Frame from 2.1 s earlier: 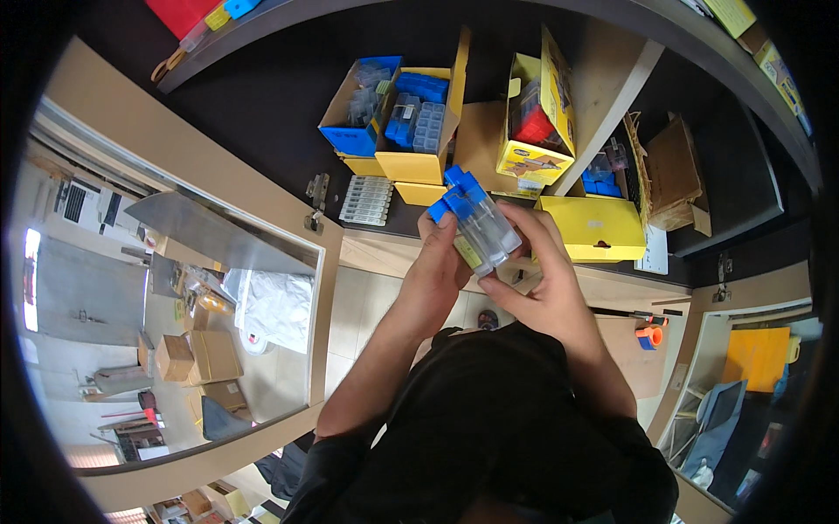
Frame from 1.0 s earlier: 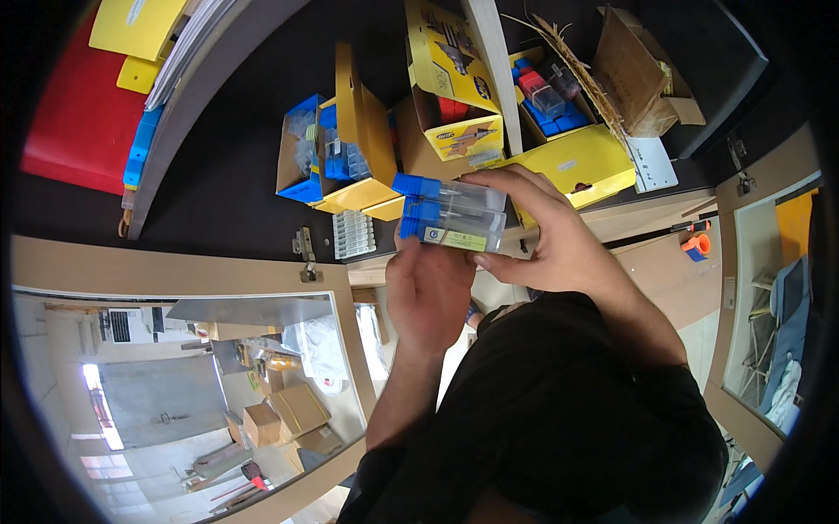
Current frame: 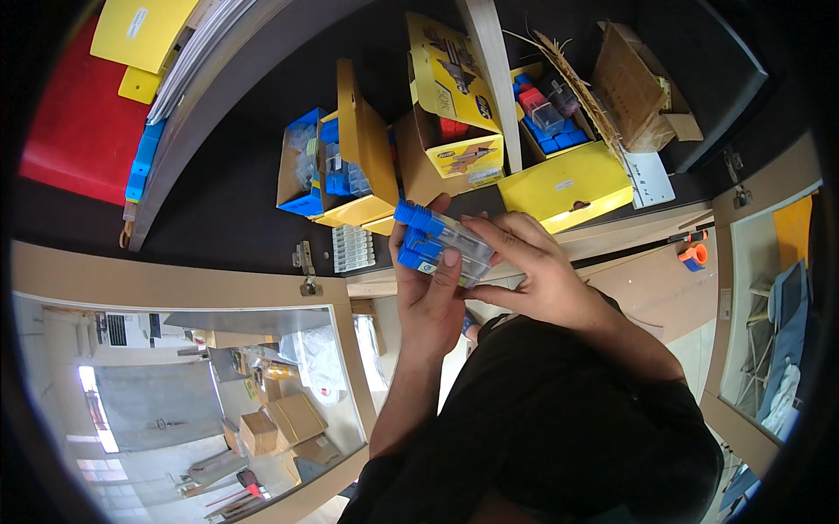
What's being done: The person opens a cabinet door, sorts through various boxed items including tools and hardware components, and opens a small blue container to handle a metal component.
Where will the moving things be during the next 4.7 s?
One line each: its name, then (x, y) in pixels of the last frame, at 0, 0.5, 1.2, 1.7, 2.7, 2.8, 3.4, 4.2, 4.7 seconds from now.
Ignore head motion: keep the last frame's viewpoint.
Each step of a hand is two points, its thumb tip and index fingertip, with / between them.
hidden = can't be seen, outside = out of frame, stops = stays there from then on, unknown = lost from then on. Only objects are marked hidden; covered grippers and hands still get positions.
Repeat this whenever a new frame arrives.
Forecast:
bundle of clear tubes with blue caps: (443, 246) (441, 252) (435, 249) (440, 248) (441, 305) (441, 305) (453, 296) (458, 294) (477, 212)
clear plastic tube cover: hidden hidden hidden hidden (452, 296) (454, 295) (462, 291) (558, 202) (566, 263)
blue tube cap: hidden hidden hidden hidden (445, 251) (447, 252) (468, 246) (584, 158) (589, 230)
metal milling bit: hidden hidden hidden hidden hidden hidden hidden (566, 189) (573, 253)
left hand: (452, 251)/(409, 206) (458, 256)/(413, 211) (475, 270)/(413, 221) (472, 265)/(420, 221) (425, 312)/(462, 253) (425, 310)/(465, 255) (420, 278)/(484, 267) (441, 280)/(477, 255) (491, 223)/(454, 195)
right hand: (477, 297)/(468, 220) (478, 304)/(470, 229) (462, 257)/(466, 239) (476, 254)/(481, 239) (459, 264)/(436, 241) (460, 264)/(437, 243) (473, 253)/(467, 243) (599, 151)/(573, 150) (597, 225)/(586, 213)

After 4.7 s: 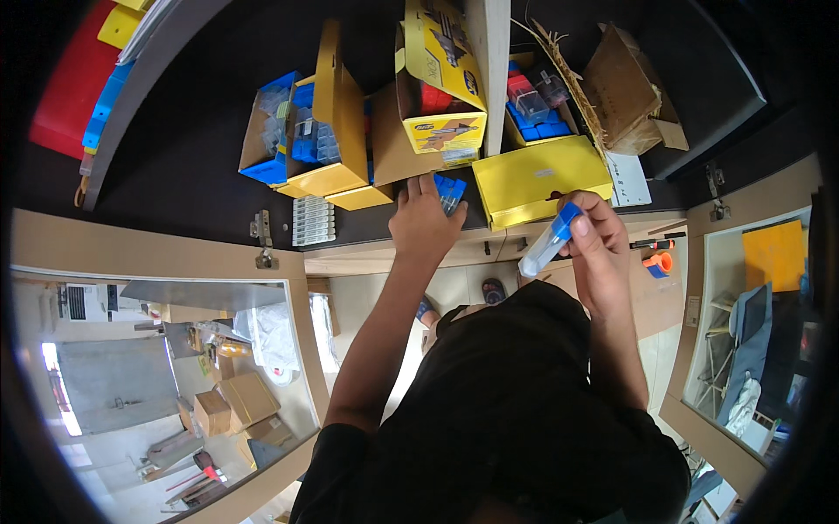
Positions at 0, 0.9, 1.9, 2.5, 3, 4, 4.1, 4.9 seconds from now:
clear plastic tube cover: (541, 252) (421, 239) (319, 257) (403, 252) (395, 252) (392, 253) (392, 254) (381, 253)
blue tube cap: (568, 220) (448, 261) (449, 272) (471, 252) (473, 264) (465, 271) (464, 270) (456, 266)
metal milling bit: (549, 242) (434, 249) (423, 261) (454, 230) (449, 236) (443, 244) (444, 244) (434, 242)
left hand: (461, 206)/(425, 174) (418, 233)/(442, 231) (280, 258)/(329, 231) (439, 241)/(442, 223) (438, 238)/(438, 225) (431, 243)/(429, 232) (430, 243)/(429, 232) (417, 239)/(419, 230)
right hand: (578, 216)/(566, 203) (454, 275)/(452, 250) (453, 278)/(444, 277) (492, 242)/(453, 267) (496, 239)/(459, 286) (490, 252)/(449, 294) (487, 256)/(448, 291) (470, 268)/(439, 277)

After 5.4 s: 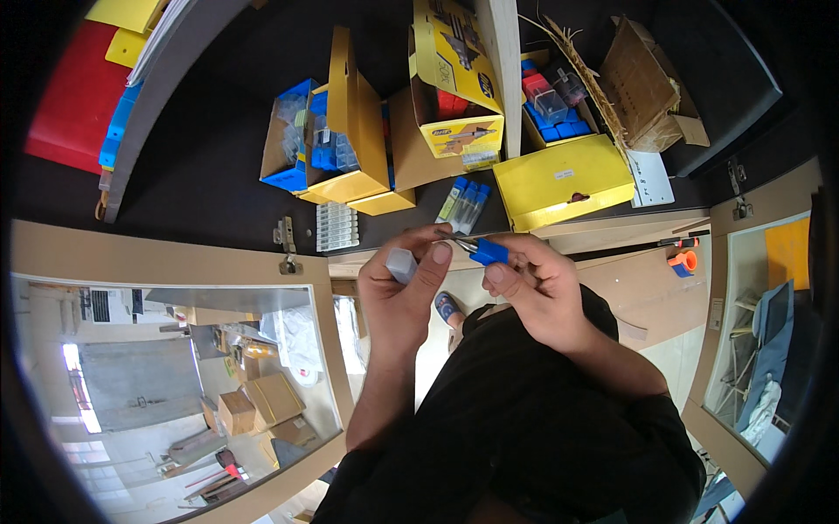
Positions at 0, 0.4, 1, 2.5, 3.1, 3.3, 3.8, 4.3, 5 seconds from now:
clear plastic tube cover: (401, 265) (404, 267) (395, 259) (394, 241) (402, 267) (426, 265) (418, 266) (419, 261) (416, 275)
blue tube cap: (489, 253) (481, 255) (465, 256) (465, 245) (468, 269) (492, 267) (478, 266) (482, 262) (471, 262)
metal milling bit: (458, 240) (451, 246) (425, 236) (426, 225) (437, 256) (463, 253) (453, 253) (456, 250) (437, 247)
left hand: (444, 246)/(442, 232) (447, 255)/(442, 241) (427, 251)/(426, 231) (422, 231)/(423, 219) (442, 265)/(430, 260) (465, 261)/(454, 267) (448, 258)/(449, 259) (454, 255)/(455, 256) (450, 261)/(454, 261)
right hand: (489, 276)/(481, 244) (479, 282)/(483, 238) (466, 284)/(468, 258) (471, 271)/(469, 252) (469, 292)/(468, 273) (481, 289)/(477, 263) (470, 286)/(471, 258) (475, 282)/(475, 253) (465, 283)/(462, 256)

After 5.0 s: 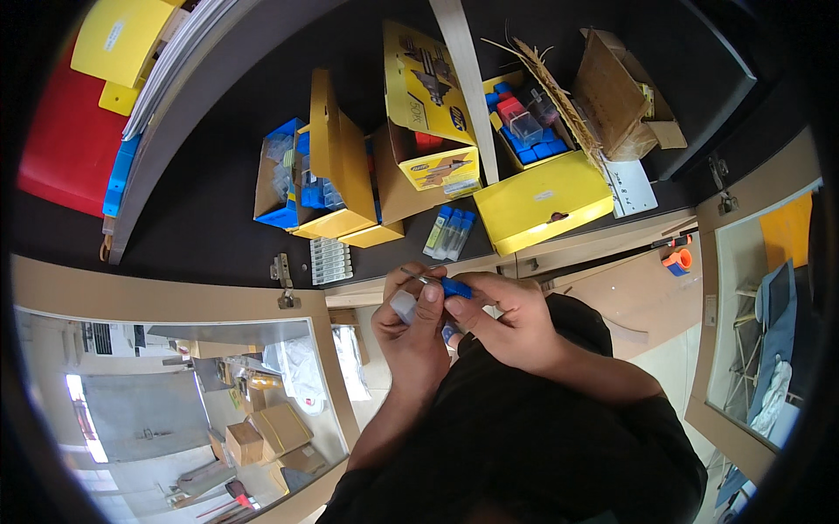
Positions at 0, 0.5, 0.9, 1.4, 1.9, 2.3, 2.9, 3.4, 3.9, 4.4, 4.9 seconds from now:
clear plastic tube cover: (404, 305) (396, 300) (395, 296) (394, 300) (392, 303) (390, 305) (386, 302) (396, 297) (345, 288) (348, 288) (375, 294)
metal milling bit: (422, 278) (415, 275) (414, 270) (413, 278) (415, 283) (415, 287) (412, 284) (423, 273) (364, 266) (364, 267) (395, 278)
left hand: (434, 290)/(439, 289) (422, 287)/(425, 270) (420, 286)/(422, 266) (419, 288)/(424, 273) (417, 291)/(422, 277) (414, 292)/(425, 291) (405, 287)/(420, 276) (428, 285)/(437, 272) (363, 271)/(373, 265) (370, 272)/(376, 275) (399, 283)/(401, 284)
right hand: (450, 309)/(447, 284) (450, 314)/(445, 279) (450, 315)/(441, 276) (446, 317)/(444, 280) (446, 318)/(443, 287) (447, 316)/(439, 296) (456, 317)/(442, 294) (471, 287)/(446, 294) (466, 291)/(449, 287) (463, 294)/(448, 288) (454, 311)/(437, 293)

